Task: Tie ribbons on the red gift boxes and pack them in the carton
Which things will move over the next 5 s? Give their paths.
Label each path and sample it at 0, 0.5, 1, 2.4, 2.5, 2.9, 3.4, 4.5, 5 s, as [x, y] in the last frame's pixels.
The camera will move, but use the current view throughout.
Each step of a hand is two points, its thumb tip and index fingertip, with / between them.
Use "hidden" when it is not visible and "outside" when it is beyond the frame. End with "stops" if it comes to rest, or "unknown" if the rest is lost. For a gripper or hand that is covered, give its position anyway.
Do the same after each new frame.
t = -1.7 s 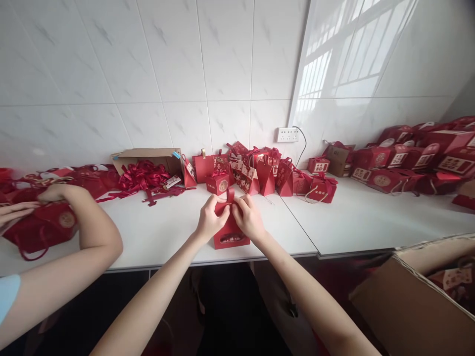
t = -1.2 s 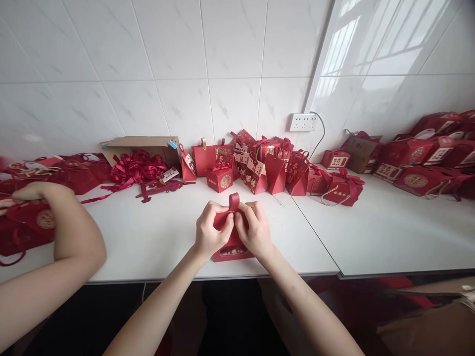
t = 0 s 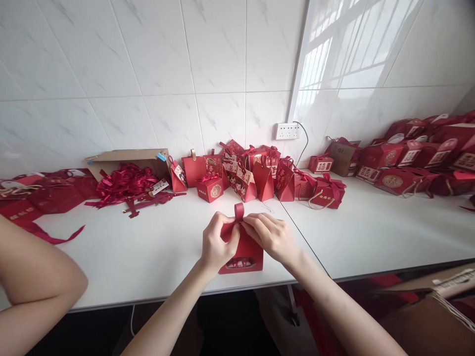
red gift box with window: [241, 250] [244, 250] [244, 248] [244, 251] [245, 251] [244, 250] [244, 250] [244, 245] [311, 281]
left hand: [235, 224]/[235, 226] [235, 224]/[239, 225] [236, 224]/[239, 225] [240, 223]/[239, 224] [241, 226]/[240, 225] [239, 221]/[240, 222] [238, 222]/[239, 222] [233, 272]/[228, 238] [310, 318]/[286, 247]
right hand: [247, 224]/[243, 222] [249, 224]/[247, 217] [249, 222]/[247, 221] [252, 222]/[249, 223] [251, 223]/[249, 224] [251, 222]/[249, 224] [250, 223]/[249, 225] [261, 236]/[257, 224] [324, 281]/[324, 269]

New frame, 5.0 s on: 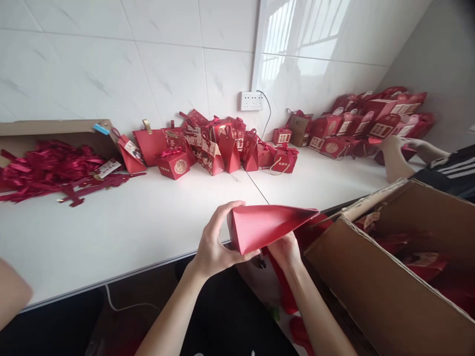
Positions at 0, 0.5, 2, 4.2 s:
red gift box with window: [263, 226] [303, 234] [446, 288] hidden
left hand: [260, 251]/[241, 202] [280, 213]/[277, 190] [420, 270]/[390, 218] [179, 173]/[158, 163]
right hand: [274, 226]/[275, 217] [325, 229]/[311, 228] outside/[420, 277] [272, 243]/[276, 252]

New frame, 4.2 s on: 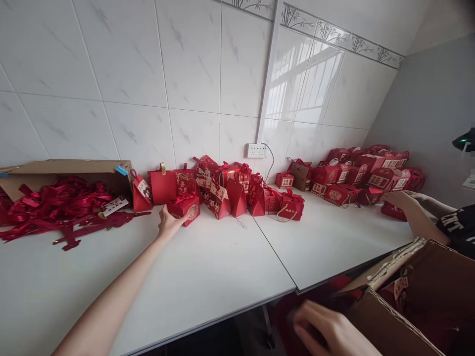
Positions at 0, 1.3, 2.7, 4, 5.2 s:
red gift box with window: [237, 197] [242, 267] [251, 276] [251, 278] [255, 279]
red strap handle: hidden [240, 229] [250, 231] [255, 235] [257, 250]
left hand: [187, 216]/[168, 205] [227, 250]/[233, 248] [256, 237]/[249, 229] [251, 252]/[254, 252] [256, 249]/[258, 249]
right hand: [295, 324]/[301, 339] [259, 249]/[260, 234] [264, 248]/[263, 254] [258, 254]/[263, 244] [261, 264]/[263, 242]

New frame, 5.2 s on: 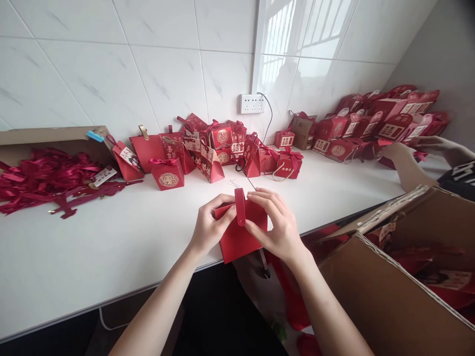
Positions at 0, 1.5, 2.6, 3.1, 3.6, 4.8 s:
red gift box with window: [241, 232] [236, 229] [250, 221] [250, 221] [200, 227] outside
red strap handle: [240, 206] [196, 195] [93, 253] [56, 277] [65, 270] [60, 272]
left hand: [239, 205]/[242, 205] [222, 192]/[222, 197] [104, 235]/[114, 235] [63, 266]/[74, 271] [64, 263]/[72, 269] [51, 267]/[61, 263]
right hand: [244, 218]/[245, 197] [249, 206]/[240, 198] [170, 236]/[152, 231] [78, 276]/[79, 259] [171, 206]/[169, 206] [17, 277]/[65, 270]

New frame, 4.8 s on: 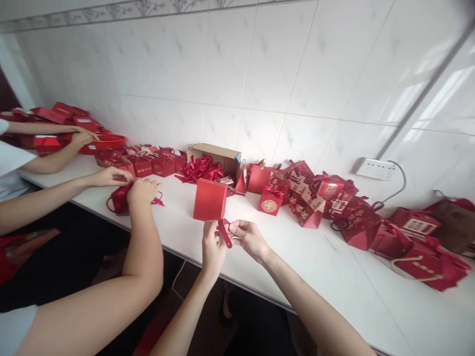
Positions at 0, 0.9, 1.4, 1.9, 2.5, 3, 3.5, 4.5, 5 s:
red strap handle: [225, 231] [222, 196] [293, 214] [245, 191] [255, 194] stops
red gift box with gold characters and floral print: [359, 224] [359, 224] [359, 224] [359, 224] [359, 224] [391, 212] [322, 263] [315, 272] [314, 272]
left hand: [227, 227]/[227, 227] [227, 202]/[225, 205] [290, 216]/[286, 219] [246, 195]/[245, 199] [288, 208]/[282, 218] [303, 231]/[293, 236] [317, 230]/[317, 226] [336, 246]/[347, 244] [309, 230]/[309, 224]
right hand: [230, 226]/[230, 232] [287, 226]/[286, 226] [303, 218]/[301, 220] [289, 223]/[283, 220] [329, 210]/[327, 206] [411, 208]/[420, 213] [359, 258]/[358, 259] [346, 253]/[344, 254] [346, 256]/[346, 255]

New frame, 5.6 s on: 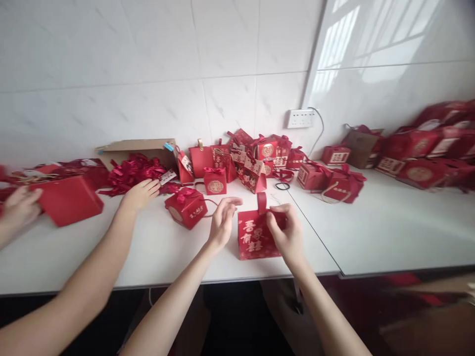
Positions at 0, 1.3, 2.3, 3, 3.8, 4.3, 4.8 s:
red gift box with gold characters and floral print: [260, 234] [263, 236] [359, 297] [340, 292] [356, 279] [409, 301] [374, 231]
left hand: [233, 203]/[239, 202] [262, 211]/[256, 198] [335, 322]/[332, 266] [320, 257]/[323, 249] unknown
right hand: [272, 214]/[272, 213] [271, 211]/[271, 212] [387, 296]/[366, 293] [373, 283]/[348, 278] [442, 325]/[399, 299] outside/[443, 311] [390, 250]/[390, 250]

